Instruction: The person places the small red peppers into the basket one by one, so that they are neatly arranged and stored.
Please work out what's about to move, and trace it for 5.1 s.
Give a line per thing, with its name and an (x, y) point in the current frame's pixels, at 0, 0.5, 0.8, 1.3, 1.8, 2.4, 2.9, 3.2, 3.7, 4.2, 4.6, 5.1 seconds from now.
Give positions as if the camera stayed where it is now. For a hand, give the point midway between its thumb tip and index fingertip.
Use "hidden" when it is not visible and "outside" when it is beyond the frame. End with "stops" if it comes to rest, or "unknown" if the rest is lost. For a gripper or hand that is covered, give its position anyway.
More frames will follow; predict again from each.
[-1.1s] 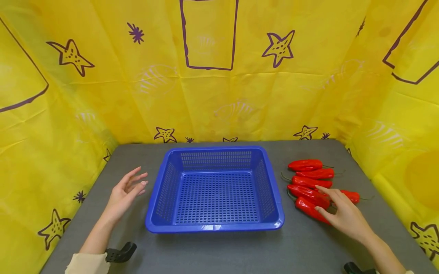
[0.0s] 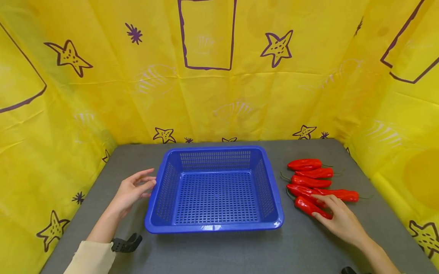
small red pepper: (313, 209) (313, 209) (312, 209) (311, 209) (309, 207) (309, 196) (308, 188) (309, 183) (305, 174) (298, 167) (292, 163) (281, 159)
right hand: (312, 208) (312, 210) (311, 212) (309, 212) (307, 209) (307, 198) (307, 190) (308, 184) (302, 175) (295, 168) (289, 162) (278, 157)

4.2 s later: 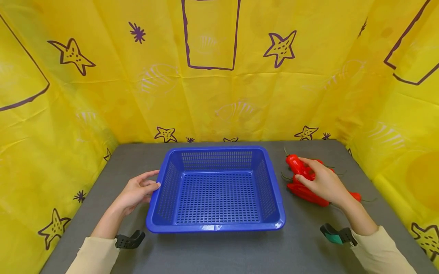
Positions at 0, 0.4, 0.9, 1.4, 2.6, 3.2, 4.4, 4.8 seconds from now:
small red pepper: (300, 168) (294, 163) (283, 159) (271, 158) (239, 161) (227, 166) (209, 176) (202, 180)
right hand: (297, 169) (291, 163) (280, 157) (267, 153) (234, 155) (221, 160) (202, 168) (193, 172)

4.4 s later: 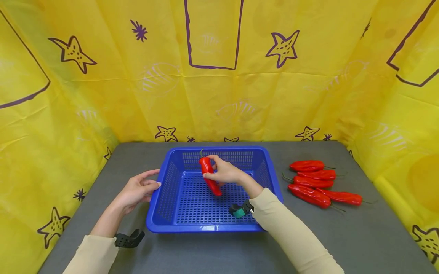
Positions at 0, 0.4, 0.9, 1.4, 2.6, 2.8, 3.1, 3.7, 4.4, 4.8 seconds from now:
small red pepper: (209, 176) (202, 180) (197, 188) (194, 190) (193, 192) (193, 193) (191, 195) (188, 196) (184, 197) (181, 199)
right hand: (202, 168) (194, 172) (188, 179) (186, 183) (184, 186) (184, 185) (183, 186) stops

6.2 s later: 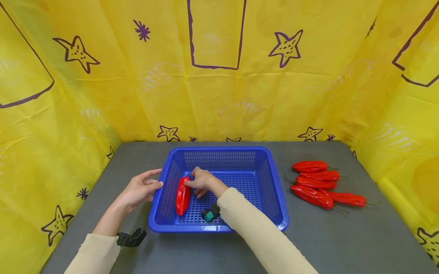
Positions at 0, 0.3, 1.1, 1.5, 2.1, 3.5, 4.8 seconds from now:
right hand: (185, 182) (186, 180) (193, 169) (203, 164) (225, 158) (293, 168) (312, 190)

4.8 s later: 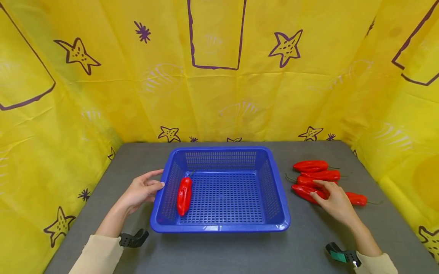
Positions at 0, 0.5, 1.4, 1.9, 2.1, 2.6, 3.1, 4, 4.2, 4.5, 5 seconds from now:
small red pepper: (311, 195) (312, 195) (313, 202) (315, 201) (314, 202) (314, 202) (314, 202) (310, 203) (308, 203) (306, 202) (301, 204)
right hand: (313, 190) (312, 194) (313, 200) (320, 194) (328, 195) (332, 200) (328, 200) (320, 195) (317, 193) (312, 190) (300, 189)

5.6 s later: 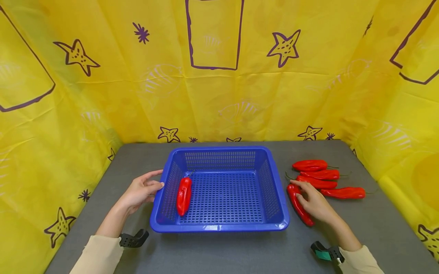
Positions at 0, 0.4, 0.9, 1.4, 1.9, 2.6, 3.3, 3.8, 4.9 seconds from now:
small red pepper: (299, 205) (300, 204) (300, 204) (297, 204) (298, 203) (300, 193) (298, 180) (292, 172) (265, 168)
right hand: (294, 190) (294, 190) (297, 191) (293, 191) (294, 190) (296, 179) (296, 166) (290, 159) (261, 155)

